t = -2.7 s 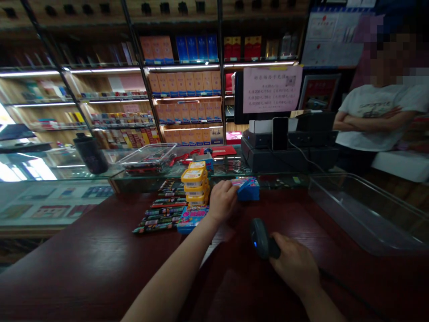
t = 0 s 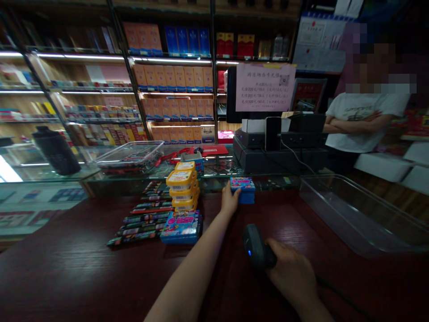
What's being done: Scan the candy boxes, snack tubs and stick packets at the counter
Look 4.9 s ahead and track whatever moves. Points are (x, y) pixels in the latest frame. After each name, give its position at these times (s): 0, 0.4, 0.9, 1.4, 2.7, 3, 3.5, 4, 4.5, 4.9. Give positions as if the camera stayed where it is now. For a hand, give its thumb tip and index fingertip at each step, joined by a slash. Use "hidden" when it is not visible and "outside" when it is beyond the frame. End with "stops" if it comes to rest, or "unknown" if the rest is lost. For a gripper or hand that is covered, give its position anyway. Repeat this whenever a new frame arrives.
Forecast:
handheld barcode scanner: (256, 247) (257, 248) (256, 248) (256, 249) (257, 249) (255, 252) (254, 265) (256, 250) stops
blue candy box: (181, 224) (181, 224) (181, 224) (181, 224) (175, 216) (177, 217) (179, 215) (180, 217) (228, 188) (250, 182)
right hand: (272, 256)/(265, 252) (272, 256)/(265, 251) (271, 255)/(265, 252) (272, 258)/(266, 254) (269, 262)/(266, 252) (248, 275)/(253, 261) (241, 295)/(253, 293) (268, 259)/(264, 251) (269, 262)/(263, 252) (271, 258)/(264, 254)

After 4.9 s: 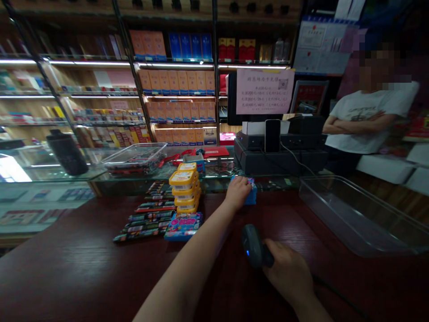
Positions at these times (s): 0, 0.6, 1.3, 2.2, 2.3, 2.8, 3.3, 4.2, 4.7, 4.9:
handheld barcode scanner: (254, 247) (254, 248) (255, 250) (256, 250) (256, 250) (256, 249) (253, 256) (253, 249) stops
blue candy box: (184, 224) (184, 224) (184, 224) (187, 226) (184, 226) (183, 218) (186, 218) (215, 197) (244, 178) (244, 181)
left hand: (249, 190)/(250, 188) (238, 187)/(237, 188) (215, 224)/(216, 216) (190, 230)/(190, 227) (178, 226)/(182, 228) (187, 226)/(181, 219) (189, 226)/(183, 219) (209, 202)/(213, 199) (239, 181)/(241, 181) (240, 188)/(240, 181)
right hand: (269, 256)/(262, 252) (269, 257)/(262, 251) (270, 259)/(263, 252) (268, 260)/(264, 252) (268, 260)/(263, 251) (246, 272)/(249, 255) (245, 279)/(245, 263) (268, 260)/(261, 250) (268, 259)/(261, 251) (269, 258)/(262, 254)

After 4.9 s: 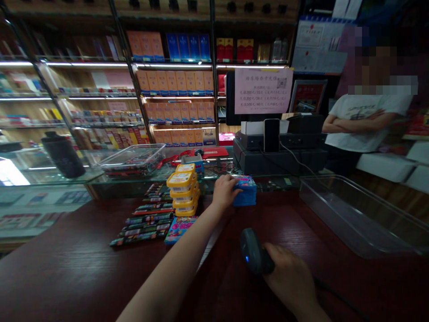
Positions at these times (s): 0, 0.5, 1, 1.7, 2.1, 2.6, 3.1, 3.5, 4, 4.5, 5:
blue candy box: (180, 229) (180, 229) (180, 229) (184, 225) (188, 221) (194, 220) (195, 218) (203, 213) (241, 173) (240, 176) (242, 178)
left hand: (240, 189)/(239, 182) (232, 186)/(235, 183) (205, 235)/(200, 221) (193, 228)/(197, 225) (188, 221)/(188, 223) (193, 223)/(190, 221) (193, 222)/(190, 222) (201, 222)/(195, 218) (241, 180)/(242, 182) (231, 183)/(233, 181) (220, 224)/(222, 213)
right hand: (270, 261)/(262, 257) (271, 260)/(262, 256) (269, 263)/(262, 258) (269, 266)/(262, 255) (265, 265)/(262, 252) (246, 278)/(247, 260) (263, 264)/(260, 255) (265, 261)/(261, 252) (268, 261)/(258, 252) (266, 259)/(259, 254) (268, 262)/(262, 253)

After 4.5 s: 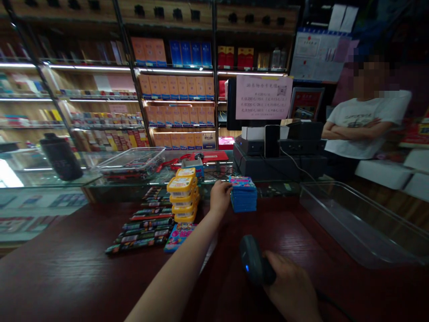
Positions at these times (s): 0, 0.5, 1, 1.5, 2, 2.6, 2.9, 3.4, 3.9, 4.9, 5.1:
handheld barcode scanner: (254, 260) (255, 265) (256, 266) (256, 265) (259, 266) (254, 271) (258, 258) (255, 259) (254, 260) (256, 263) (256, 263)
blue candy box: (178, 237) (178, 237) (198, 237) (203, 227) (208, 225) (205, 227) (206, 226) (206, 203) (232, 179) (242, 179) (242, 180)
left hand: (231, 188)/(233, 186) (221, 231)/(223, 219) (209, 251)/(200, 237) (188, 229)/(195, 224) (194, 234)/(192, 225) (193, 234)/(188, 225) (191, 233)/(188, 223) (205, 210)/(204, 201) (252, 185)/(253, 181) (230, 188)/(231, 183) (218, 194)/(221, 186)
right hand: (268, 269)/(261, 263) (270, 272)/(263, 262) (270, 276)/(264, 265) (270, 276)/(264, 265) (259, 286)/(259, 268) (249, 293)/(250, 272) (268, 272)/(266, 260) (269, 270)/(264, 260) (270, 270)/(262, 261) stops

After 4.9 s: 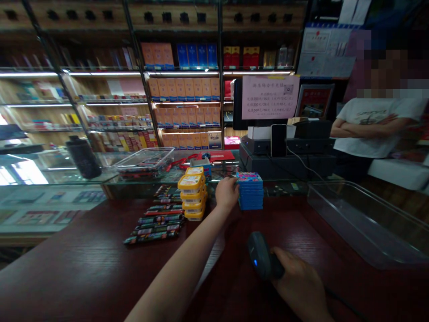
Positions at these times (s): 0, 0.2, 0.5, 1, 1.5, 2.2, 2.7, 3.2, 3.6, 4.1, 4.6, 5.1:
handheld barcode scanner: (262, 257) (262, 257) (263, 258) (262, 258) (258, 265) (256, 267) (262, 253) (263, 252) (265, 250) (266, 255) (267, 254) (264, 258)
yellow snack tub: (191, 182) (191, 182) (191, 182) (190, 181) (203, 227) (207, 232) (218, 227) (237, 211) (250, 211) (260, 213) stops
left hand: (237, 186)/(238, 181) (226, 191)/(228, 183) (186, 179)/(180, 175) (182, 179)/(183, 184) (194, 227)/(196, 229) (197, 231)/(199, 233) (211, 223)/(211, 223) (235, 216)/(229, 207) (246, 217)/(241, 210) (215, 206)/(215, 197) (194, 197)/(183, 186) (185, 195)/(183, 194)
right hand: (277, 267)/(269, 256) (276, 267)/(268, 258) (276, 267)/(268, 261) (277, 270)/(269, 260) (263, 281)/(257, 268) (260, 286)/(255, 271) (276, 265)/(269, 256) (276, 263)/(268, 254) (277, 261)/(269, 253) (277, 265)/(271, 257) (276, 266)/(270, 258) (266, 271)/(263, 257)

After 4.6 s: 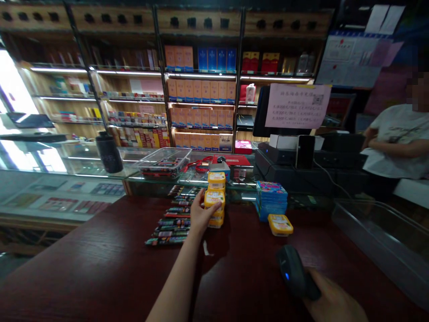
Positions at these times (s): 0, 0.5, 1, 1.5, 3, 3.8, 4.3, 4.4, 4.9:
handheld barcode scanner: (295, 273) (297, 279) (297, 293) (290, 278) (294, 272) (296, 273) (296, 273) (297, 274) (298, 279)
yellow snack tub: (214, 199) (214, 204) (216, 204) (220, 204) (263, 222) (288, 212) stops
left hand: (220, 202)/(207, 190) (214, 200)/(208, 198) (211, 201)/(207, 197) (230, 209)/(212, 198) (266, 233)/(255, 213) (293, 222)/(278, 205) (281, 231)/(277, 222) (278, 231)/(276, 220) (212, 218)/(211, 208)
right hand: (307, 288)/(299, 277) (301, 294)/(295, 277) (301, 277)/(290, 285) (307, 299)/(291, 281) (312, 287)/(301, 271) (313, 287)/(302, 271) (313, 287)/(302, 272) (314, 290)/(303, 273) (313, 291)/(303, 276)

